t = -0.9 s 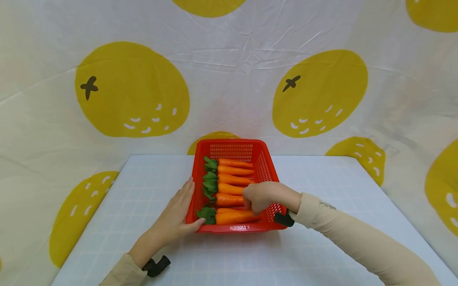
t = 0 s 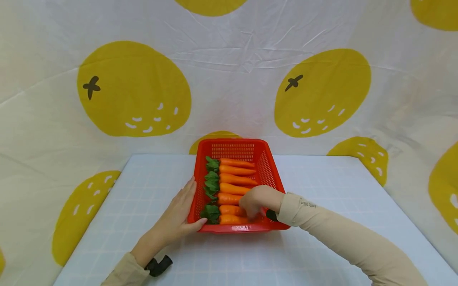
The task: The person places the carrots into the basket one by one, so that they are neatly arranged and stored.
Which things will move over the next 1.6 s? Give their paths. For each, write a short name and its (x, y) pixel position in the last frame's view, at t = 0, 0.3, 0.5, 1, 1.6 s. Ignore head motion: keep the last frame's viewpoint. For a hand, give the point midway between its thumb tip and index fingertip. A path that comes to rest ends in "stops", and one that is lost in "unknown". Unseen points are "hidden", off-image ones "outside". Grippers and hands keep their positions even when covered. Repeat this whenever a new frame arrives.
right hand: (250, 223) (253, 221) (248, 222) (233, 221) (236, 221)

